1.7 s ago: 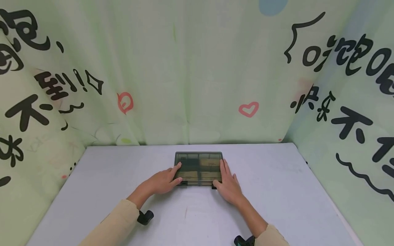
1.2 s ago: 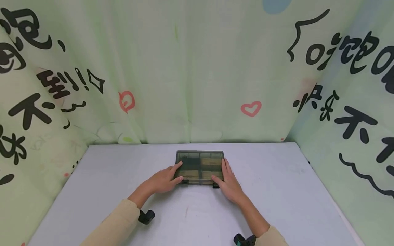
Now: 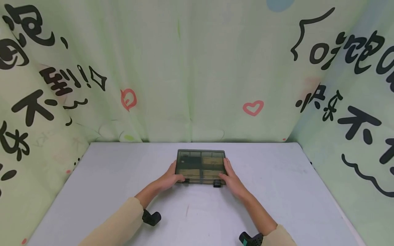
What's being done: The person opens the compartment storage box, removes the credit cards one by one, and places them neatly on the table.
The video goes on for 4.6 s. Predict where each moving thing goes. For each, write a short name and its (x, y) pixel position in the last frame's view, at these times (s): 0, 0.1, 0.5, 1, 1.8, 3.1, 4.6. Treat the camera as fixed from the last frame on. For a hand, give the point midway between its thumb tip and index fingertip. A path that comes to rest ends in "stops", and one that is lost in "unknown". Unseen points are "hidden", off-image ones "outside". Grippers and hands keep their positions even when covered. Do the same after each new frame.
right hand: (227, 164) (226, 164) (226, 165) (226, 165) (225, 168) (230, 166) (233, 149)

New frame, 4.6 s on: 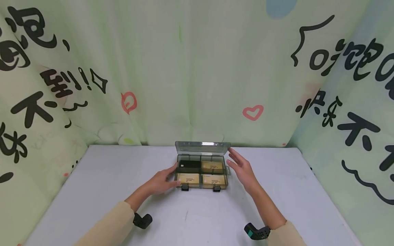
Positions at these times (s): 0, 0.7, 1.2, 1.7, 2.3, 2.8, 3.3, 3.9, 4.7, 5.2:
right hand: (233, 153) (230, 151) (229, 154) (227, 154) (222, 153) (211, 157) (205, 158) (201, 159) stops

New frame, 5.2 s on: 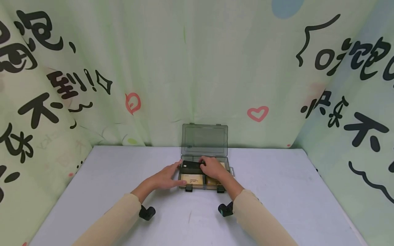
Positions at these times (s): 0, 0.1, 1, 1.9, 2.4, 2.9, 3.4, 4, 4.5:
black credit card: (193, 165) (193, 165) (194, 163) (195, 161) (200, 153) (210, 152) (224, 156) (236, 159) (242, 159)
right hand: (205, 162) (204, 162) (204, 161) (207, 160) (212, 153) (224, 151) (237, 154) (247, 157) (253, 158)

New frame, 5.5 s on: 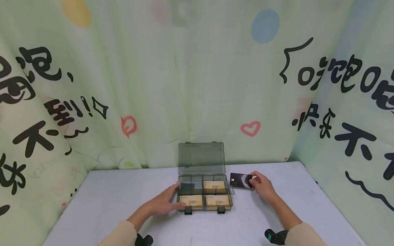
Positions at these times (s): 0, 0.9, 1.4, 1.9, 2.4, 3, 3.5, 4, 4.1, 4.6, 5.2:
right hand: (254, 178) (250, 181) (249, 183) (249, 181) (242, 178) (234, 177) (223, 177) (214, 183) (213, 184) (207, 191) (204, 195)

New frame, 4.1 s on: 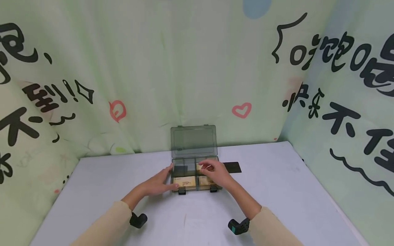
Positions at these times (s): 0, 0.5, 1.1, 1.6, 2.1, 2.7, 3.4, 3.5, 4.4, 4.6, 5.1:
gold credit card: (185, 182) (185, 182) (185, 182) (184, 182) (184, 182) (184, 181) (184, 179) (185, 179) (202, 169) (206, 169) (217, 169)
right hand: (205, 167) (200, 174) (197, 178) (197, 177) (196, 178) (196, 177) (198, 176) (198, 175) (214, 166) (219, 166) (229, 166)

